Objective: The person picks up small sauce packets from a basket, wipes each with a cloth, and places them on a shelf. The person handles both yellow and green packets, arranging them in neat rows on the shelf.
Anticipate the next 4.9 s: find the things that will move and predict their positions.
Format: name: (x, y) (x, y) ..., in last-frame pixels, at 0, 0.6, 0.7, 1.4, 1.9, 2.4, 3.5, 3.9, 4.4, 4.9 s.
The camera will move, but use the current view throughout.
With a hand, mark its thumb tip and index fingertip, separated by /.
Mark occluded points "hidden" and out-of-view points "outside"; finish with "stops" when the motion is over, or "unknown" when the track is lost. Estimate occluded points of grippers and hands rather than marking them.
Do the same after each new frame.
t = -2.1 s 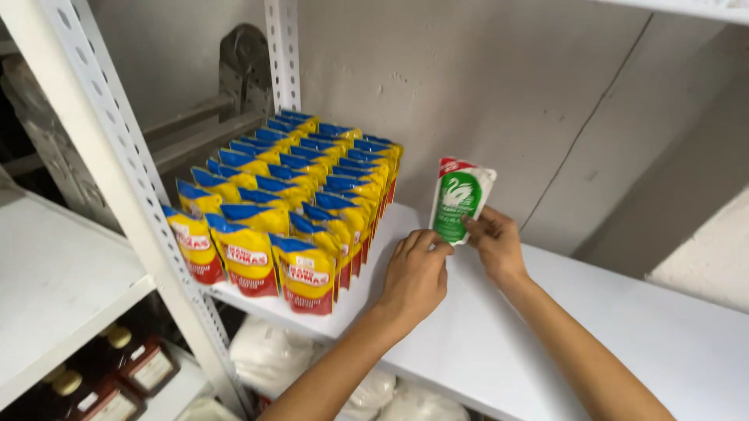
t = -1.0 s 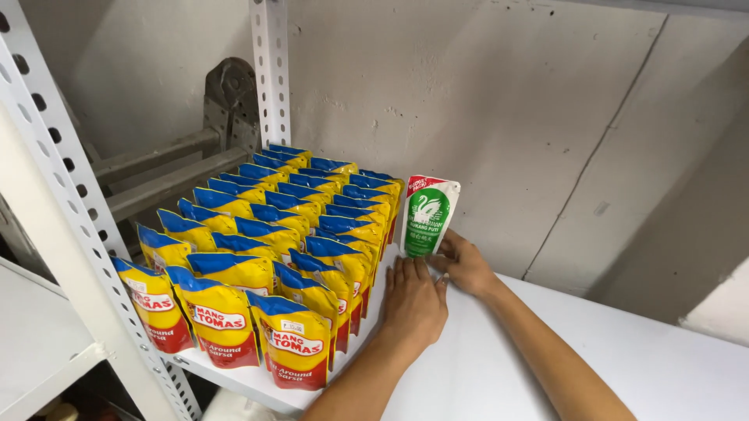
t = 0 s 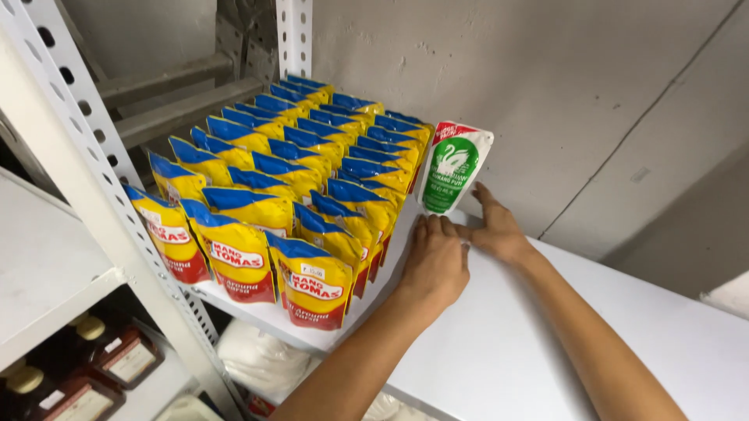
left hand: (464, 244)/(440, 220) outside outside outside outside outside outside outside unknown
right hand: (455, 229)/(477, 180) outside/(357, 388) outside outside outside outside outside unknown

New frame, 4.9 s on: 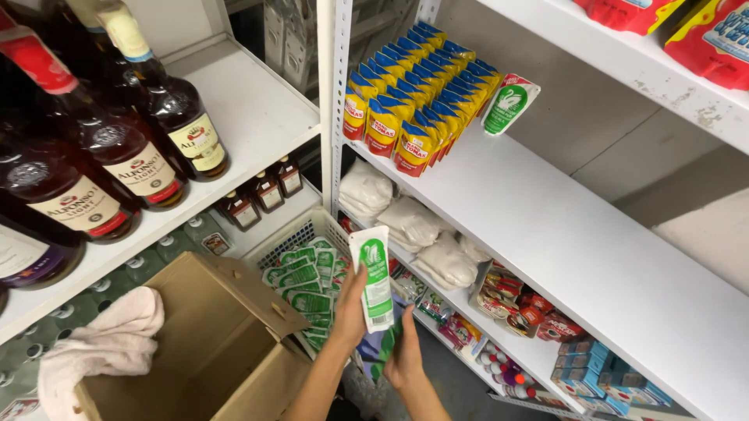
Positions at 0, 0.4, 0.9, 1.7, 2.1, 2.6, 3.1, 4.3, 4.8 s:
green and white vinegar pouch: (373, 278) (377, 271) (369, 286) (329, 252) (334, 271) (396, 259) (513, 137) (515, 107) (510, 114)
purple patterned cloth: (382, 339) (404, 307) (414, 258) (364, 333) (351, 309) (338, 284) stops
left hand: (358, 268)/(372, 258) (370, 271)/(337, 238) (351, 259)/(377, 262) (318, 239)/(343, 228) (318, 261)/(336, 258) (383, 253)/(405, 261) (493, 166)/(493, 134) (499, 145)/(498, 117) (492, 154)/(489, 122)
right hand: (409, 306)/(377, 303) (383, 296)/(394, 282) (405, 262)/(421, 244) (365, 326)/(363, 306) (380, 286)/(388, 275) (406, 272)/(401, 267) (521, 153)/(521, 148) (510, 132)/(515, 125) (505, 141)/(518, 133)

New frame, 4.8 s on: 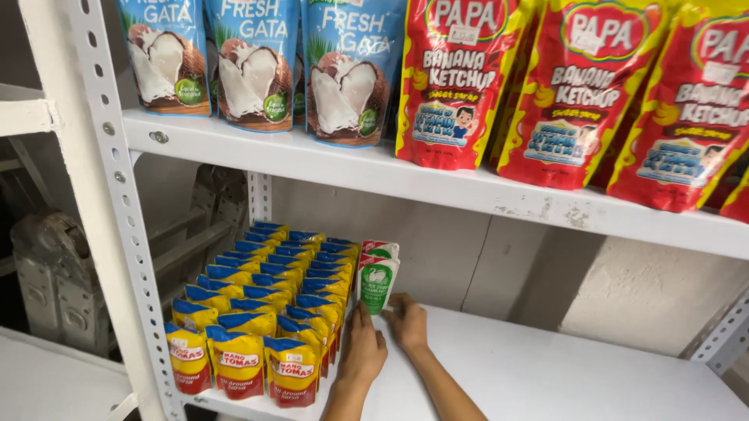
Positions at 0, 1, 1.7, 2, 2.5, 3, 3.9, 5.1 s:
green and white vinegar pouch: (376, 284) hidden hidden hidden hidden hidden hidden (378, 330)
left hand: (377, 335)/(359, 302) outside outside outside outside outside outside unknown
right hand: (384, 312)/(392, 299) outside outside outside outside outside outside unknown

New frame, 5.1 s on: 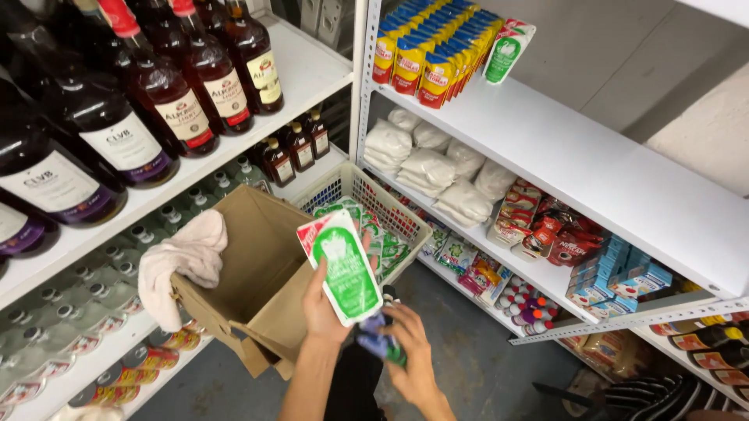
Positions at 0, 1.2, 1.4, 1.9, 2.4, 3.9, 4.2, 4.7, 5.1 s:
green and white vinegar pouch: (342, 267) (375, 270) (372, 277) (370, 264) (336, 232) (504, 98) (515, 83) (504, 80) (500, 80)
purple patterned cloth: (379, 338) (401, 321) (436, 280) (352, 277) (381, 282) hidden hidden hidden hidden
left hand: (322, 256)/(344, 224) (362, 255)/(379, 253) (349, 248)/(380, 240) (345, 255)/(371, 251) (321, 215)/(340, 201) (482, 115)/(487, 83) (499, 120)/(494, 93) (496, 120)/(486, 88) (496, 120)/(485, 87)
right hand: (386, 356)/(377, 333) (389, 329)/(399, 313) (424, 286)/(433, 270) (361, 293)/(351, 270) (384, 286)/(373, 271) (514, 109)/(515, 104) (524, 94)/(523, 89) (513, 85)/(514, 82) (511, 88)/(511, 84)

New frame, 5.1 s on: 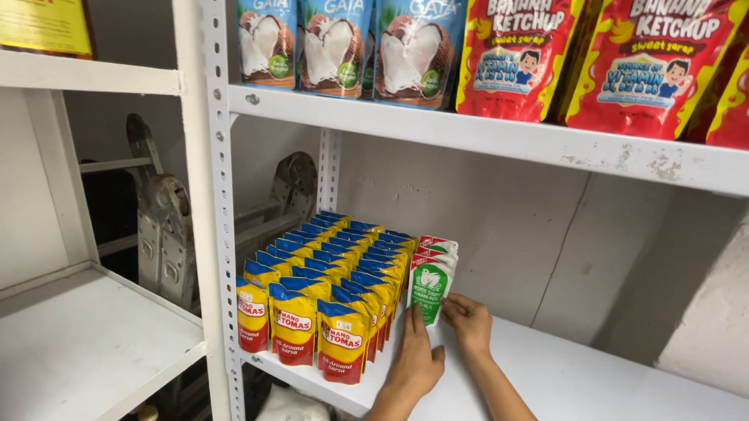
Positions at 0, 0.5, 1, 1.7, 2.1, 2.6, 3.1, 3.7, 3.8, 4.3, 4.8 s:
green and white vinegar pouch: (428, 290) (426, 290) (431, 297) (441, 302) stops
left hand: (441, 352)/(412, 306) (440, 352)/(410, 311) (438, 356)/(418, 318) outside outside outside outside outside outside outside outside
right hand: (446, 300)/(444, 294) (435, 322)/(437, 312) (441, 346)/(458, 323) outside outside outside outside outside outside outside outside

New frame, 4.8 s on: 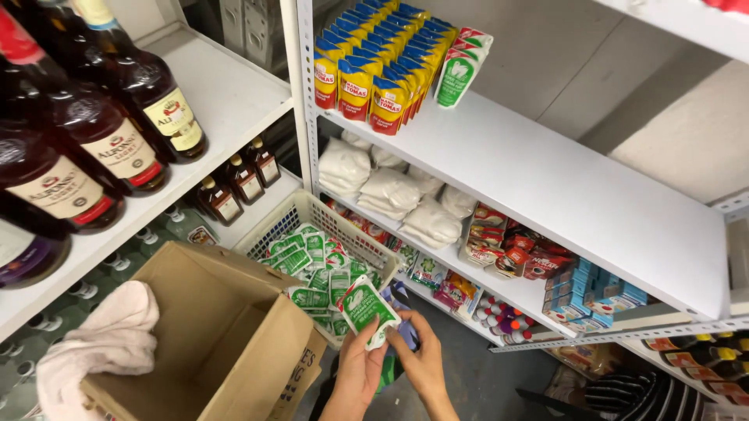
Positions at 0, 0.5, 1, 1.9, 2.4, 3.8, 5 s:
green and white vinegar pouch: (367, 311) (362, 357) (384, 405) (370, 420) (350, 416) outside (326, 394)
purple patterned cloth: (398, 327) (407, 359) (420, 408) outside (393, 412) outside outside
left hand: (370, 322)/(372, 310) (385, 375)/(363, 332) (384, 389)/(379, 350) (364, 400)/(369, 365) (367, 412)/(353, 361) (350, 402)/(353, 345) (297, 351)/(335, 316)
right hand: (389, 334)/(395, 321) (401, 363)/(402, 359) (399, 418)/(412, 392) (392, 419)/(397, 402) (398, 402)/(400, 393) outside outside/(375, 413)

